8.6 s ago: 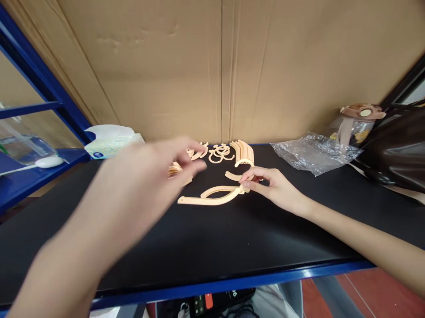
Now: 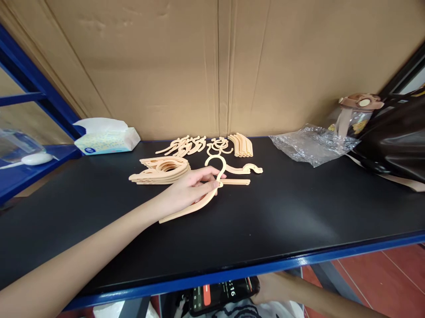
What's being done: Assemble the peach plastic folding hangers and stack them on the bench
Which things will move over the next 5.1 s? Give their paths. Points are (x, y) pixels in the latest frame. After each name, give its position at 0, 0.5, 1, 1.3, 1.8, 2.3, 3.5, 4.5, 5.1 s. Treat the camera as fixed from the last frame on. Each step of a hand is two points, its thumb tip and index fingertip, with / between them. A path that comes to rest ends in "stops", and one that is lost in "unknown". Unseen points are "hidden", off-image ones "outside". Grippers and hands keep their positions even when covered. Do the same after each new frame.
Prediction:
peach curved hanger arm: (229, 182) (229, 182) (229, 182) (225, 181) (226, 178) (229, 174) (240, 179) (240, 180) (232, 184)
left hand: (222, 183)/(225, 183) (226, 187)/(226, 190) (227, 184)/(218, 192) (220, 175)/(210, 187) (214, 167)/(212, 175) (218, 169)/(219, 178) (225, 178)/(221, 190) (223, 177)/(223, 186) (222, 177)/(227, 184)
right hand: (258, 299)/(248, 290) (254, 290)/(244, 281) (277, 248)/(270, 244) (233, 181)/(233, 176) (233, 178)/(236, 178) (239, 166)/(240, 170) (248, 156)/(254, 170) (242, 158)/(254, 171) (231, 190)/(232, 184)

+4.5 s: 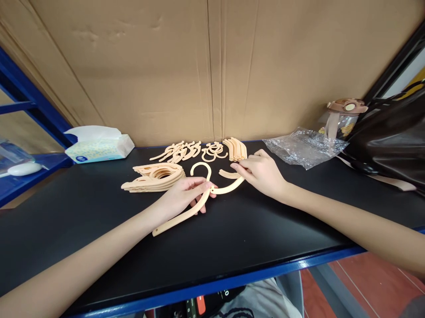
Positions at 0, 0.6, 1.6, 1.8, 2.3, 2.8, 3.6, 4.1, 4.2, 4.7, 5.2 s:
peach hanger arm with hook: (195, 208) (196, 207) (198, 215) (198, 212) (208, 189) (209, 194) (211, 195) (212, 197) (213, 197) (212, 196) (217, 196)
peach curved hanger arm: (233, 185) (225, 190) (224, 192) (224, 193) (222, 193) (225, 196) (226, 196) (233, 196) (234, 194) (233, 187) (231, 175)
left hand: (215, 184)/(216, 192) (215, 184)/(220, 191) (220, 190)/(217, 201) (219, 188)/(219, 196) (213, 187)/(209, 202) (218, 199)/(209, 198) (215, 200)/(209, 199) (218, 201)/(211, 199) (218, 200)/(212, 199) (219, 198)/(212, 197) (223, 200)/(215, 199)
right hand: (234, 164)/(247, 176) (224, 196)/(226, 190) (221, 199)/(229, 192) (221, 198)/(229, 192) (219, 197)/(230, 196) (221, 201)/(234, 198) (223, 201)/(236, 198) (224, 203)/(236, 197) (224, 202)/(236, 194) (230, 186)/(236, 174) (230, 187)/(221, 175)

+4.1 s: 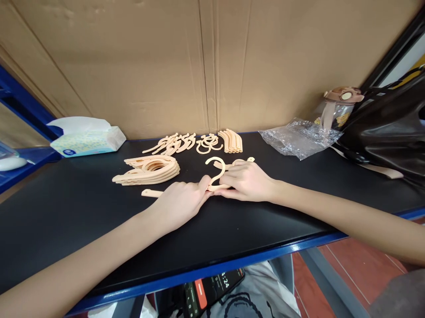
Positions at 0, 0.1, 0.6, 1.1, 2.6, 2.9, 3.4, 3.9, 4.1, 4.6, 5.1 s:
peach hanger arm with hook: (205, 188) (205, 189) (204, 187) (208, 186) (221, 169) (237, 144) (227, 152) (217, 159) (216, 160) (215, 171) (216, 166)
peach curved hanger arm: (224, 186) (225, 184) (223, 177) (222, 166) (220, 150) (237, 129) (229, 141) (217, 155) (217, 148) (269, 165) (245, 148)
peach wavy hanger end piece: (236, 163) hidden hidden hidden hidden (233, 165) (227, 166) (213, 180) (209, 180) (199, 182) (201, 186)
left hand: (210, 192)/(203, 190) (210, 191)/(204, 190) (211, 189)/(204, 189) (214, 190)/(207, 190) (207, 176)/(207, 165) (221, 178)/(227, 164) (222, 184)/(225, 173) (207, 181)/(212, 179) (200, 180)/(210, 176) (193, 175)/(192, 183) (198, 175)/(193, 189)
right hand: (215, 194)/(228, 188) (215, 193)/(228, 184) (221, 177)/(228, 165) (221, 178)/(212, 165) (224, 175)/(234, 170) (233, 150)/(245, 151) (231, 156)/(235, 153) (225, 161)/(228, 160) (224, 166)/(225, 164) (220, 172)/(213, 166) (223, 173)/(219, 161)

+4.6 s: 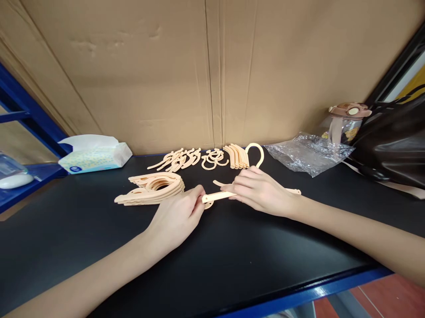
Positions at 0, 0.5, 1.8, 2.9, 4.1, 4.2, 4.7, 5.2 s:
peach hanger arm with hook: (226, 194) (227, 190) (229, 195) (227, 201) (227, 204) stops
peach curved hanger arm: (287, 190) (259, 170) (238, 170) (232, 171) (231, 176) stops
left hand: (201, 199)/(200, 207) (207, 199)/(200, 214) (208, 196)/(200, 209) (213, 207)/(199, 210) (210, 211)/(197, 210) stops
right hand: (232, 197)/(223, 189) (235, 199)/(230, 185) (236, 196)/(235, 200) (226, 205)/(229, 202) (227, 208)/(230, 206) stops

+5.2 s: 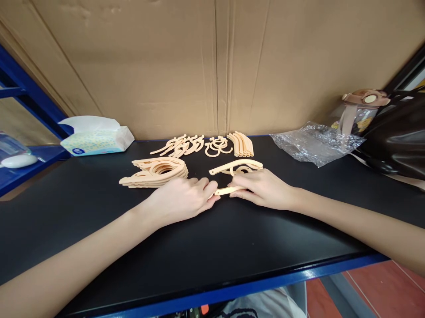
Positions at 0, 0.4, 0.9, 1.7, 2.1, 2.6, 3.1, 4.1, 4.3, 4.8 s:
peach hanger arm with hook: (232, 189) (233, 190) (232, 190) (236, 190) (240, 197) (234, 200) (231, 210) (230, 193) (230, 194) (225, 200)
peach curved hanger arm: (237, 163) (237, 164) (233, 160) (226, 170) (225, 164) (228, 155) (230, 155) (220, 170) (221, 172) (224, 176)
peach wavy hanger end piece: (212, 194) (211, 197) (211, 200) (208, 204) (213, 208) (215, 198) (218, 210) hidden hidden hidden
left hand: (216, 196)/(202, 196) (218, 195)/(203, 196) (220, 202)/(211, 200) (219, 203)/(209, 208) (205, 216)/(217, 215) (209, 192)/(224, 194) (224, 199)/(236, 189) (212, 191)/(228, 189) (211, 189)/(225, 187) (216, 190)/(224, 188)
right hand: (233, 192)/(235, 192) (234, 194)/(235, 194) (233, 194)/(234, 193) (235, 176)/(232, 176) (234, 176)/(227, 171) (237, 170)/(229, 163) (236, 171)/(230, 166) (237, 180)/(225, 178) (236, 183)/(226, 180) (232, 191)/(224, 184)

